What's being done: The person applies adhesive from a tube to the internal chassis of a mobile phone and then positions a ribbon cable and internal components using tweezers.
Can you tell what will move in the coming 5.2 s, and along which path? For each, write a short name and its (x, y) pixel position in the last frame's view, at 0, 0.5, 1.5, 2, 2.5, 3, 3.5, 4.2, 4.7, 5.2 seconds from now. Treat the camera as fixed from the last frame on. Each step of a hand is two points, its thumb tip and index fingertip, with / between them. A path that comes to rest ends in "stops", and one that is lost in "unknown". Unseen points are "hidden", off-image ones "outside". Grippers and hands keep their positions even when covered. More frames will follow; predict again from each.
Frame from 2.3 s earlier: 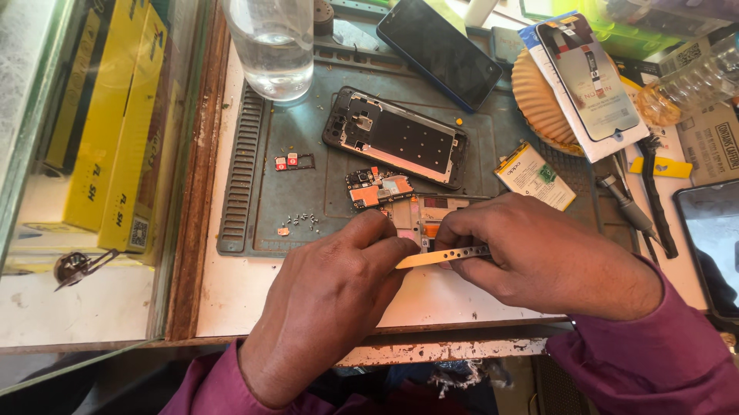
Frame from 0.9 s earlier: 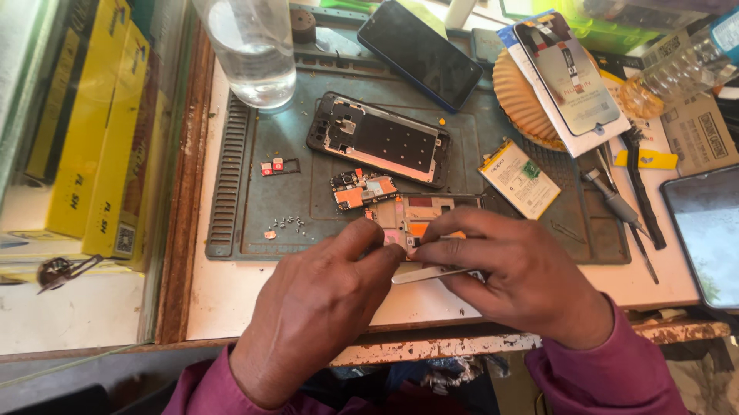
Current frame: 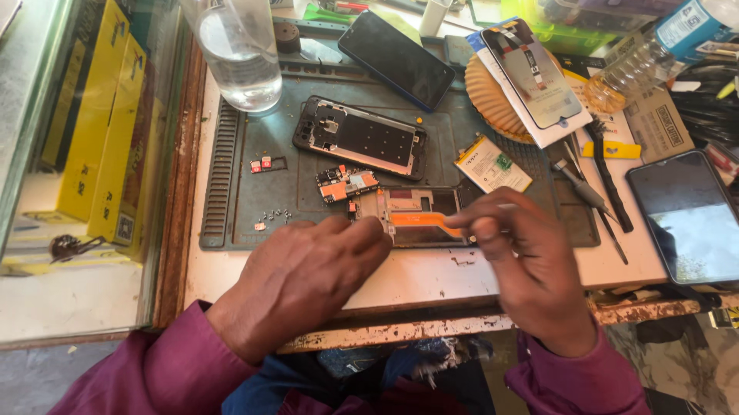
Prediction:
metal tweezers: (499, 207) (429, 245) (423, 297) (417, 308) (416, 304) (420, 301) (424, 294) (414, 294) (412, 293) (405, 293)
small orange flex cable: hidden hidden hidden (398, 250) (394, 254) (391, 259) (389, 263) (376, 269) stops
left hand: (360, 268)/(369, 255) (373, 254)/(377, 246) (384, 265)/(380, 237) (383, 259)/(380, 239) (379, 253)/(379, 243) (372, 264)/(364, 261) (370, 262)/(365, 253) (355, 228)/(355, 220) stops
right hand: (488, 220)/(464, 223) (408, 259)/(417, 235) (416, 260)/(420, 248) (415, 272)/(410, 257) (411, 268)/(406, 254) (398, 269)/(408, 259) (399, 274)/(410, 264) (391, 277)/(398, 267) (391, 280)/(399, 270) (401, 284)/(389, 264)

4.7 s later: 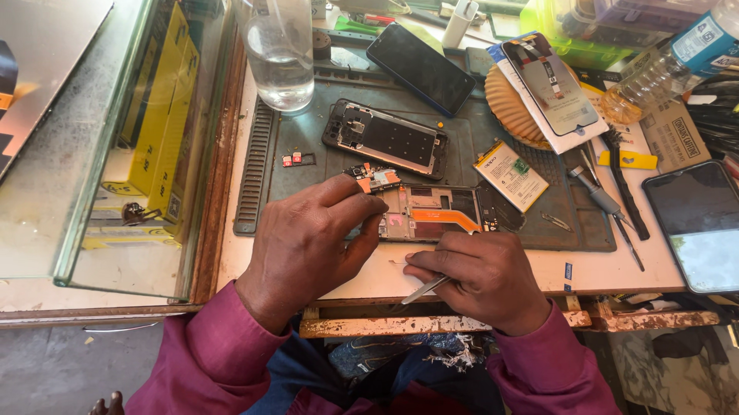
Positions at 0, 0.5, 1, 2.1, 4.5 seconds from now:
metal tweezers: (430, 286) (423, 286) (406, 285) (555, 194) (544, 211)
left hand: (379, 219)/(376, 213) (381, 222)/(378, 214) (381, 221)/(379, 213) (377, 213)/(377, 205) (394, 207)/(351, 108)
right hand: (410, 273)/(418, 264) (420, 278)/(409, 258) (416, 282)/(397, 265) (549, 209)/(552, 170) unknown

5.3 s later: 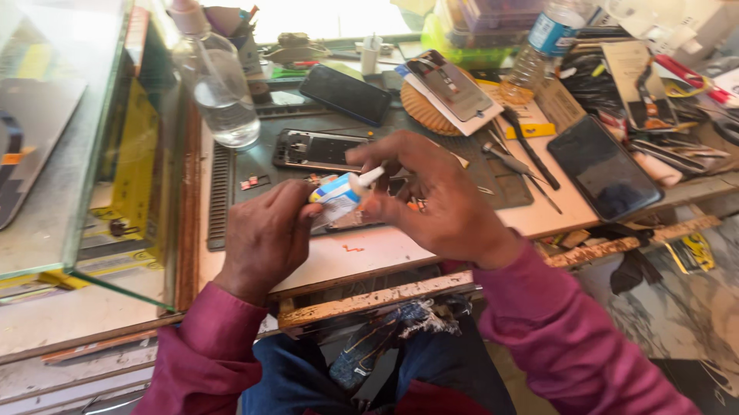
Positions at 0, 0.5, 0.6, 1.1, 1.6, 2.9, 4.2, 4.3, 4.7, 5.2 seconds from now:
blue and white adhesive tube: (336, 198) (336, 201) (336, 200) (331, 197) (356, 194) (404, 258) (441, 259) (442, 251) (473, 197) (428, 187)
small white tube cap: (372, 176) (440, 157) (480, 153) (484, 171) (488, 181) stops
left hand: (323, 203)/(311, 199) (317, 197)/(305, 208) (316, 196)/(303, 206) (312, 195)/(300, 206) (333, 194)/(331, 202) (398, 275)/(404, 278) (439, 293)/(432, 309) (437, 292)/(427, 309) (326, 235)/(313, 231) (327, 243)/(314, 230)
right hand: (368, 194)/(366, 179) (430, 170)/(425, 156) (467, 166)/(466, 149) (488, 168)/(483, 159) (342, 242)/(343, 216) (410, 320)/(401, 263) (444, 288)/(435, 260) (456, 274)/(443, 247) (469, 204)/(471, 191) (423, 191)/(418, 195)

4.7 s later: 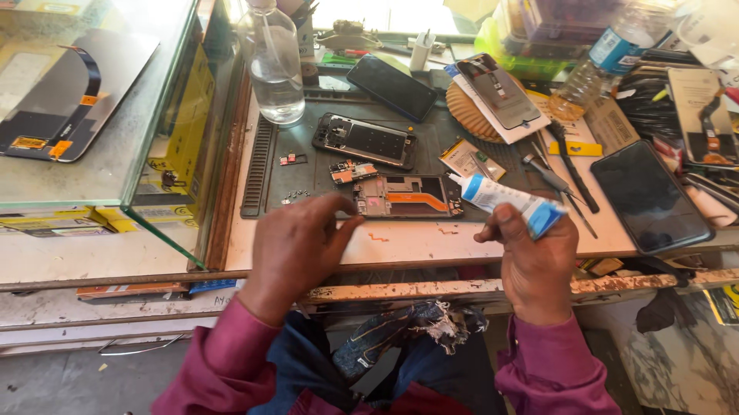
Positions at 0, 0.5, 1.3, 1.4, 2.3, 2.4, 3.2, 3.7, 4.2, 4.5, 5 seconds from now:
blue and white adhesive tube: (510, 204) (466, 188) (453, 224) (452, 223) (445, 210) (442, 208) (432, 202) (431, 200) stops
right hand: (506, 210)/(508, 198) (461, 190)/(454, 195) (442, 227)/(445, 220) (441, 226)/(445, 220) (437, 217)/(435, 208) (435, 214)/(432, 204) (427, 210)/(421, 198) (423, 208)/(422, 195) stops

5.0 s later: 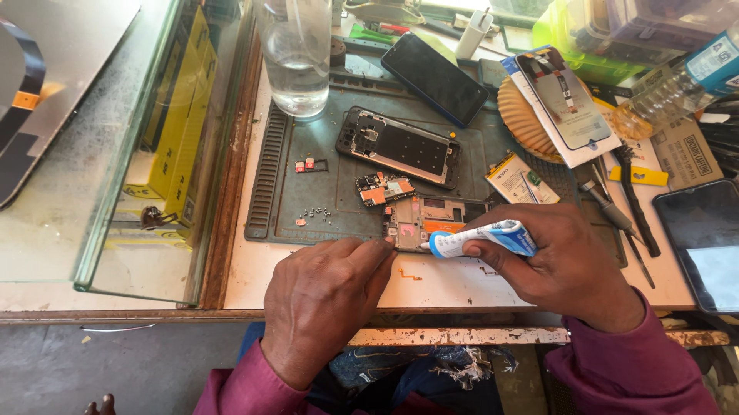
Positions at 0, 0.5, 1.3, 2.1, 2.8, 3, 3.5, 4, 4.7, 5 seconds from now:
blue and white adhesive tube: (482, 241) (518, 254) (486, 303) (481, 302) (481, 302) (478, 300) (469, 306) (469, 304) (523, 306) (498, 299)
right hand: (470, 249)/(471, 232) (500, 264)/(500, 246) (470, 301)/(481, 281) (468, 301)/(478, 282) (468, 301)/(477, 282) (466, 302)/(475, 283) (457, 307)/(466, 282) (458, 305)/(467, 280) (501, 304)/(512, 282) (484, 313)/(523, 272)

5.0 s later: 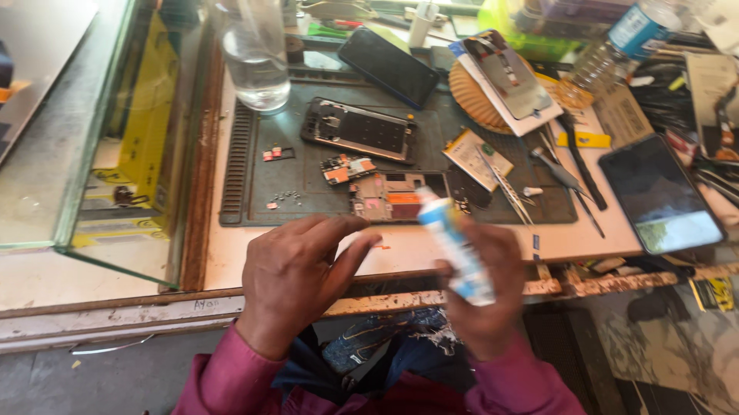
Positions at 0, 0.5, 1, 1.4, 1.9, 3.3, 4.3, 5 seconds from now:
blue and white adhesive tube: (455, 250) (380, 258) (366, 249) (387, 269) (391, 272) (380, 280) hidden (212, 158)
small white tube cap: (532, 191) (532, 191) (536, 200) (467, 231) (455, 241) (411, 264) hidden hidden
left hand: (374, 238)/(363, 218) (370, 238)/(372, 223) (359, 225)/(373, 195) (397, 263)/(399, 229) (402, 280)/(403, 242) (396, 286)/(396, 253) (217, 123)/(216, 114) (350, 221)/(350, 211)
right hand: (445, 265)/(471, 221) (444, 280)/(458, 240) (539, 200)/(539, 186) (461, 245)/(468, 220) (448, 254)/(446, 234) (420, 264)/(422, 271) (455, 237)/(438, 247) (394, 246)/(394, 237)

